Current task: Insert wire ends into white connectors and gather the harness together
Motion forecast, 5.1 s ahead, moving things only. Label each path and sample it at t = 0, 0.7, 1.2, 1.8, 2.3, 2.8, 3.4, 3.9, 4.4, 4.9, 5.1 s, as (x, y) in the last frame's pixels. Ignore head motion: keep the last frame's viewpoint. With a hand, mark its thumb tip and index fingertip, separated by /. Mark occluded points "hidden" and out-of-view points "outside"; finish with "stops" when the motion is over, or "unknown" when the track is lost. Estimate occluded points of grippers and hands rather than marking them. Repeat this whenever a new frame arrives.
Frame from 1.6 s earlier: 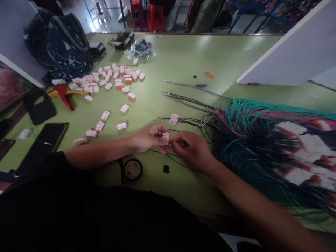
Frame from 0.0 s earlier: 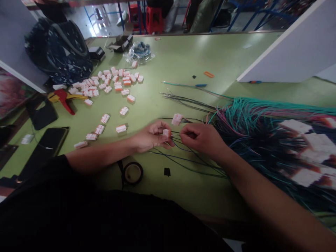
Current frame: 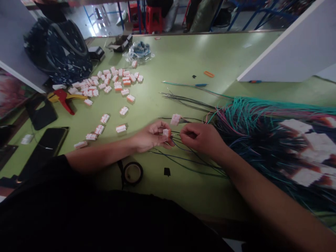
wire harness branch with white connector: (175, 119) (174, 120) (175, 116) (213, 106) (210, 109) (210, 108) (189, 113) (175, 120) (212, 111) (265, 100) (268, 101)
black wire: hidden hidden hidden (181, 101) (175, 129) (177, 132) (177, 132) (173, 132) hidden hidden hidden
right hand: (182, 136)/(185, 140) (178, 136)/(182, 142) (177, 128)/(174, 129) (188, 104)/(186, 103) (178, 129)/(175, 130) (182, 130)/(182, 133) (182, 130)/(185, 136) (175, 133)/(177, 139) (195, 111)/(191, 104) (197, 100)/(196, 101) (199, 100)/(198, 101)

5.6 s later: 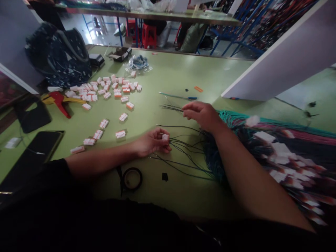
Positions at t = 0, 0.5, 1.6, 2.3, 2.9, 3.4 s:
wire harness branch with white connector: (253, 121) (209, 119) (191, 121) (185, 122) (185, 122) (178, 124)
black wire: (177, 109) (174, 137) (173, 138) stops
right hand: (185, 112)/(181, 110) (178, 136)/(177, 138) (178, 137)/(178, 140) (177, 139)/(176, 141) stops

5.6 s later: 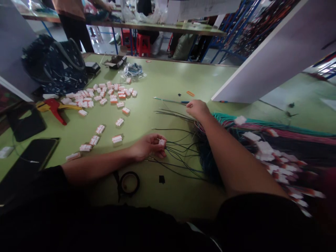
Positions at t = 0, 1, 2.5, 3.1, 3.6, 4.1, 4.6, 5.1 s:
wire harness branch with white connector: (240, 120) hidden (192, 122) (181, 122) (187, 121) (194, 120) (203, 119) (198, 119)
green wire: (176, 102) hidden (168, 139) (167, 140) hidden hidden hidden hidden
green wire: hidden hidden hidden hidden hidden (186, 103) (169, 131) (171, 139)

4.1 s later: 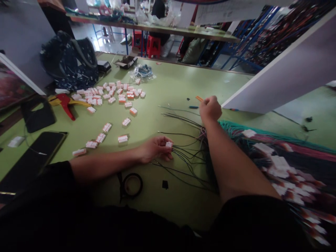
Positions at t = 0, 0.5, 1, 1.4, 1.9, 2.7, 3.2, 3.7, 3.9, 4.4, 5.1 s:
white connector being wired: (169, 145) (168, 144) (169, 144) (169, 145) (169, 145) (168, 145) (169, 144) (172, 140) (182, 134) (195, 129) (223, 133)
wire harness branch with white connector: (204, 127) (213, 127) (208, 127) (202, 127) (191, 128) (182, 129) (191, 127) (189, 127) (223, 131) (232, 135) (252, 144)
green wire: (195, 109) (176, 136) (177, 144) (176, 144) (175, 145) (173, 145) hidden hidden hidden hidden hidden
left hand: (173, 149)/(171, 144) (172, 147)/(170, 142) (173, 148)/(171, 143) (173, 148)/(171, 143) (173, 148)/(173, 145) (172, 148)/(174, 145) (172, 147)/(173, 144) (176, 144)/(177, 140) (184, 137)/(186, 133) (199, 141)/(204, 142) (213, 147)/(215, 150)
right hand: (202, 102)/(201, 99) (179, 138)/(177, 139) (183, 143)/(182, 146) (181, 144)/(181, 147) (179, 145)/(178, 149) (174, 144)/(174, 147) (180, 140)/(178, 143) (176, 151)/(174, 145) (185, 146)/(186, 151) (194, 146)/(190, 143) (219, 134)/(215, 133)

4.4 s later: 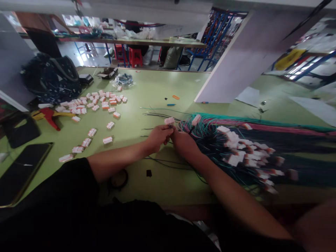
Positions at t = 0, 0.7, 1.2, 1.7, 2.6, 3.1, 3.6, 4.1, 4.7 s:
white connector being wired: (169, 121) (189, 120) (190, 121) (182, 115) (191, 117) (183, 118) (189, 119) (192, 114) (191, 116)
wire harness branch with white connector: (196, 120) (208, 124) (200, 123) (192, 123) (206, 132) (208, 131) (204, 128) (206, 138) (220, 134)
roll of black tape: (119, 179) (119, 179) (119, 179) (119, 179) (203, 153) (201, 149) (203, 127) (191, 129) (196, 138)
left hand: (173, 130)/(176, 130) (184, 133)/(185, 135) (182, 135)/(184, 133) (181, 132)/(180, 131) (189, 138)/(189, 138) (192, 135)/(190, 137) (194, 134)/(190, 136) (200, 142)/(198, 136) (203, 154)/(200, 139)
right hand: (172, 136)/(169, 135) (185, 121)/(184, 122) (189, 118)/(189, 120) (146, 168)/(142, 166) (198, 147)/(197, 151) (196, 144)/(196, 142) (200, 137)/(195, 135) (193, 140)/(195, 135) (204, 133)/(208, 140)

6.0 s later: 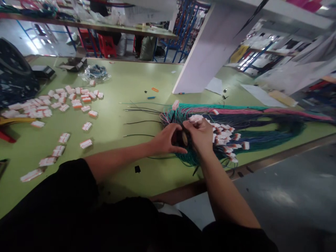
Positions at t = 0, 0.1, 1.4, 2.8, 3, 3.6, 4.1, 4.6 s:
white connector being wired: (175, 105) (177, 106) (160, 109) hidden hidden hidden hidden hidden
wire harness branch with white connector: (196, 119) (193, 121) (168, 111) hidden hidden hidden hidden hidden
roll of black tape: (181, 139) (184, 131) hidden (131, 170) stops
left hand: (188, 147)/(180, 130) (184, 137)/(178, 132) (168, 122)/(166, 126) (199, 121)/(202, 120) (159, 142)/(158, 140) (147, 129)/(145, 128) (157, 112)/(162, 112) (89, 142)/(91, 138)
right hand: (184, 121)/(190, 125) (181, 123)/(185, 124) (171, 129)/(173, 134) unknown

